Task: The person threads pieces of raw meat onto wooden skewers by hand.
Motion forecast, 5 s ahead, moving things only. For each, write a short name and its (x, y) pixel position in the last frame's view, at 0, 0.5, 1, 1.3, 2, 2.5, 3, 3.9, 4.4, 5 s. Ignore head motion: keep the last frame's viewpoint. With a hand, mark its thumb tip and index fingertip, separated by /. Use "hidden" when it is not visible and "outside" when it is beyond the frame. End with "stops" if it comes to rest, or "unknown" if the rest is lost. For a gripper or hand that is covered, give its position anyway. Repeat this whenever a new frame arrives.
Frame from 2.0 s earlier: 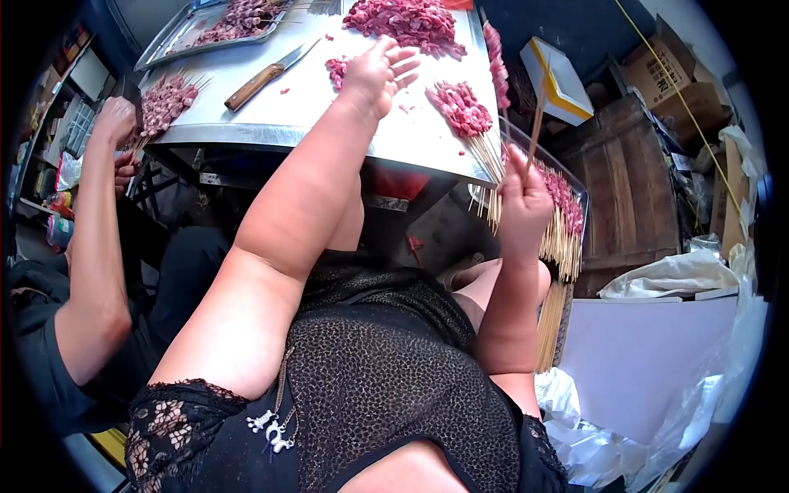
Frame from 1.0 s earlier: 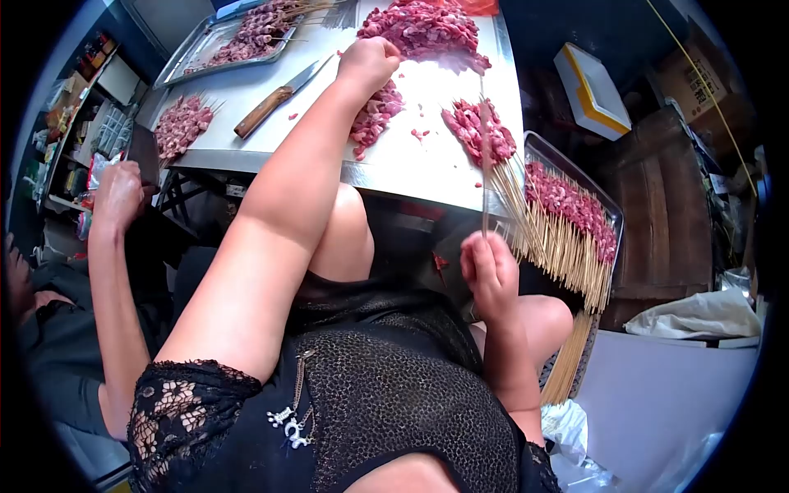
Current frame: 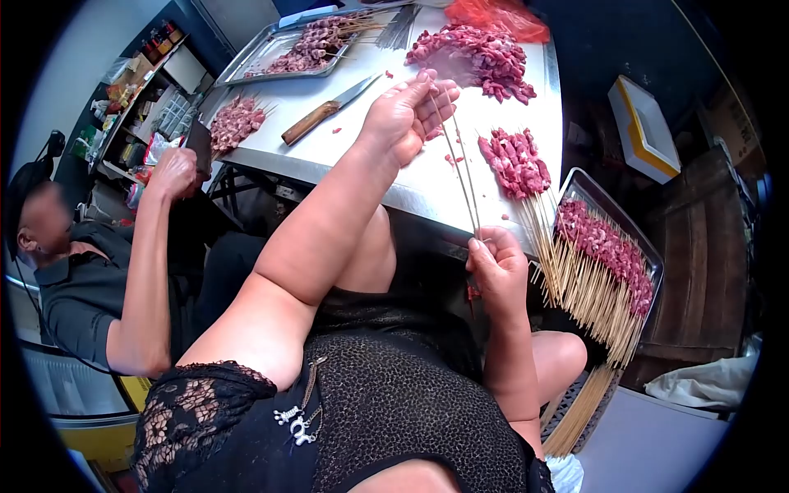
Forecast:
wooden skewer: (457, 170) (465, 165) (472, 166) (467, 165) (497, 155) (485, 155) (484, 173) (475, 175) (483, 172) (472, 169)
wooden skewer: (467, 170) (502, 160) (507, 157) (519, 159) (553, 156) (539, 151) (523, 165) (510, 162) (527, 165) (513, 160)
dark red meat piece: (428, 78) (435, 82) (442, 95) (448, 98) (500, 187) (491, 186) (489, 194) (486, 200) (491, 195) (483, 197)
raw meat piece: hidden hidden hidden hidden hidden (406, 98) (463, 94) (445, 93) (460, 101) (446, 98)
left hand: (424, 77)/(434, 77) (428, 82)/(439, 81) (435, 93)/(451, 96) (438, 94)/(457, 99) (438, 122)/(450, 112) (399, 108)/(396, 103) (456, 90)/(466, 88) (445, 93)/(447, 84) (463, 114)/(470, 121) (440, 98)/(458, 102)
right hand: (473, 243)/(477, 236) (483, 242)/(485, 224) (494, 237)/(496, 220) (489, 241)/(485, 223) (502, 235)/(501, 215) (495, 236)/(495, 215) (495, 243)/(494, 222) (498, 247)/(497, 229) (498, 245)/(500, 227) (494, 245)/(494, 228)

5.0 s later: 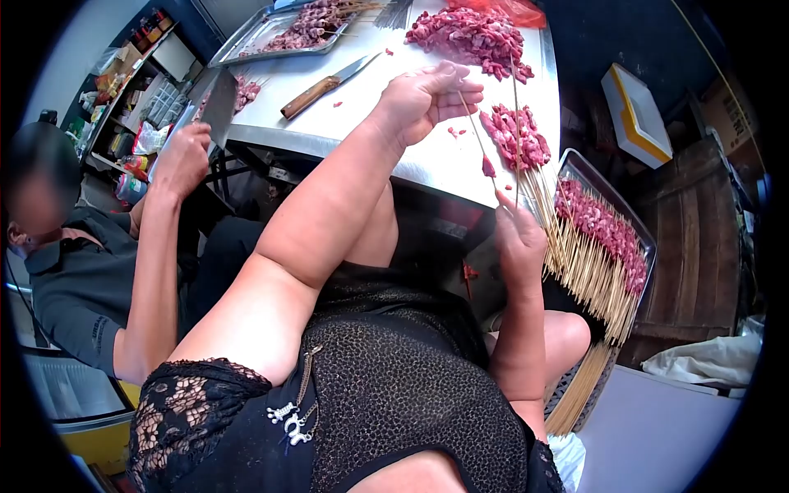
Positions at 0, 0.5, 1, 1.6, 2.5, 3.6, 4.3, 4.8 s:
wooden skewer: (477, 139) (478, 137) (484, 121) (490, 132) (472, 140) (467, 140) (477, 134) (476, 133)
wooden skewer: (517, 131) (526, 130) (546, 118) (545, 130) (517, 132) (513, 134) (534, 132) (522, 127)
dark red meat piece: (488, 166) (483, 160) (491, 153) (495, 158) (480, 166) (473, 165) (481, 157) (480, 148)
raw meat piece: (454, 69) (460, 70) (484, 131) (491, 135) (473, 142) (467, 142) (478, 139) (476, 130)
raw meat piece: hidden hidden hidden hidden (433, 54) (442, 57) (458, 66) (458, 78)
left hand: (449, 69)/(465, 74) (457, 75)/(478, 82) (482, 124)/(495, 128) (394, 102)/(390, 105) (439, 60)/(453, 62) (441, 67)/(457, 73) (457, 75)/(474, 81) (462, 87)/(477, 93)
right hand: (500, 213)/(499, 197) (494, 208)/(490, 191) (497, 200)/(493, 181) (502, 205)/(500, 186) (492, 211)/(488, 195) (481, 212)/(479, 195) (488, 203)/(482, 185) (487, 200)/(482, 181)

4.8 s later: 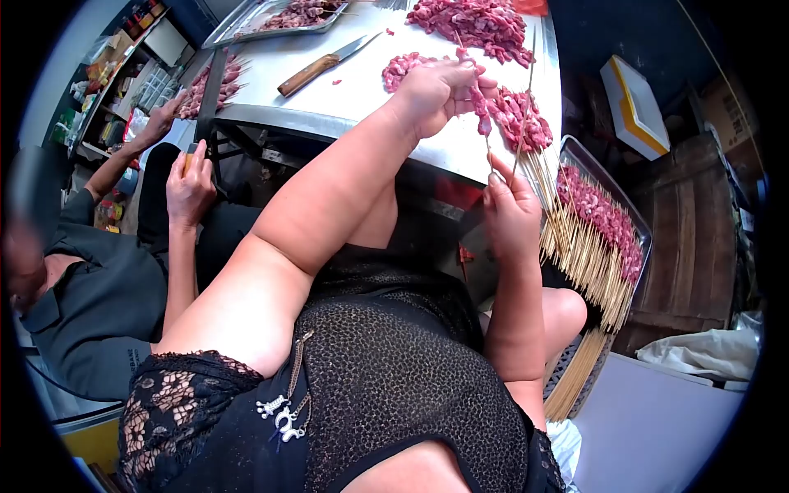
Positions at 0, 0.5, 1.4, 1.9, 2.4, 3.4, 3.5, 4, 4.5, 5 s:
wooden skewer: (481, 112) (480, 111) (494, 121) hidden hidden hidden hidden hidden hidden hidden
wooden skewer: (528, 108) (531, 115) (549, 111) (566, 70) (522, 110) (472, 116) (472, 113) (476, 109) (479, 114) (501, 93)
raw meat piece: (465, 57) (473, 73) hidden hidden hidden hidden hidden hidden hidden hidden
small pink meat piece: hidden hidden hidden hidden hidden (433, 36) (436, 39) (445, 42) (465, 57) (508, 123)
left hand: (469, 65)/(483, 73) (476, 69)/(493, 82) (448, 29)/(475, 59) (417, 60)/(413, 59) (432, 64)/(429, 62) (430, 35)/(444, 36) (435, 39)/(449, 40) (437, 46)/(455, 43) (456, 60)/(476, 64) (427, 52)/(429, 49)
right hand: (491, 180)/(486, 160) (490, 178)/(478, 159) (500, 193)/(499, 169) (550, 164)/(549, 141) (510, 178)/(489, 179) (498, 188)/(496, 169) (499, 189)/(498, 169) (505, 179)/(505, 163) (499, 180)/(494, 164) (515, 174)/(513, 152)

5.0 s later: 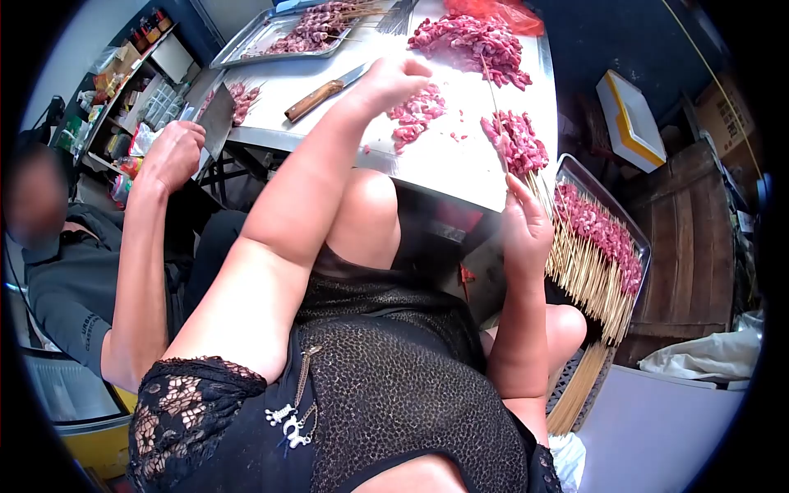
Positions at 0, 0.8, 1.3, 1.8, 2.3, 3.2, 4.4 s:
wooden skewer: (497, 120) (473, 126) (470, 133) (465, 144) (460, 152) (466, 138) (466, 136)
small pink meat piece: (504, 148) (482, 153) (483, 162) (480, 173) (472, 174) (478, 168) (470, 158)
left hand: (427, 80)/(429, 76) (434, 57)/(445, 64) (442, 77)/(439, 68) (438, 89)/(444, 80) (440, 99)/(445, 91) (438, 77)/(451, 81) (452, 79)/(468, 85)
right hand: (511, 197)/(509, 176) (498, 201)/(496, 183) (498, 210)/(497, 193) (501, 219)/(500, 202) (491, 216)/(488, 199) (494, 214)/(492, 197) (479, 205)/(471, 188)

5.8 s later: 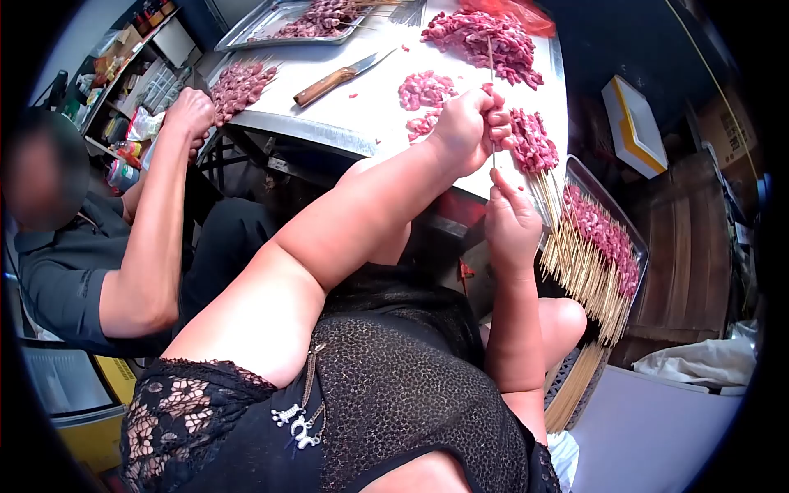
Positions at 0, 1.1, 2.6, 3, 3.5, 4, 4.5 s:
wooden skewer: (492, 105) (512, 118) (491, 131) (492, 131) (486, 125) (483, 134) (491, 131)
small pink meat piece: hidden (515, 146) (502, 158) (502, 155) (496, 146) (495, 158) (503, 158)
left hand: (492, 99)/(497, 102) (462, 110)/(458, 107) (463, 62)/(478, 65) (468, 65)/(485, 69) (458, 56)/(474, 54) (447, 51)/(463, 50) (465, 62)/(481, 64)
right hand: (494, 191)/(493, 170) (513, 200)/(513, 182) (516, 207)/(515, 193) (518, 203)/(515, 189) (508, 201)/(509, 186) (508, 211)/(506, 196) (515, 209)/(514, 194)

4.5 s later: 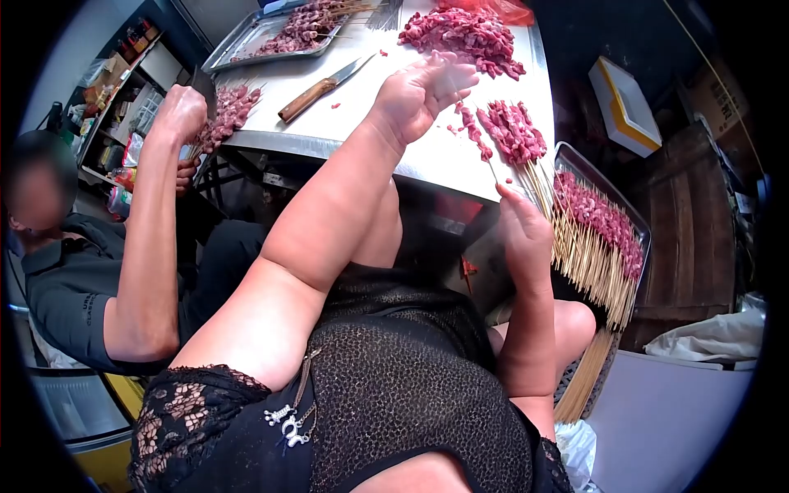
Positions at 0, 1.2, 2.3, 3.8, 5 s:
wooden skewer: (471, 127) (503, 109) (494, 111) (478, 119) (480, 115)
left hand: (437, 61)/(453, 61) (397, 64)/(391, 60) (400, 59)/(415, 50) (455, 46)/(470, 52) (440, 52)/(443, 49)
right hand: (503, 203)/(501, 188) (516, 193)/(510, 174) (513, 201)/(507, 184) (500, 195)/(493, 183) (502, 195)/(502, 178)

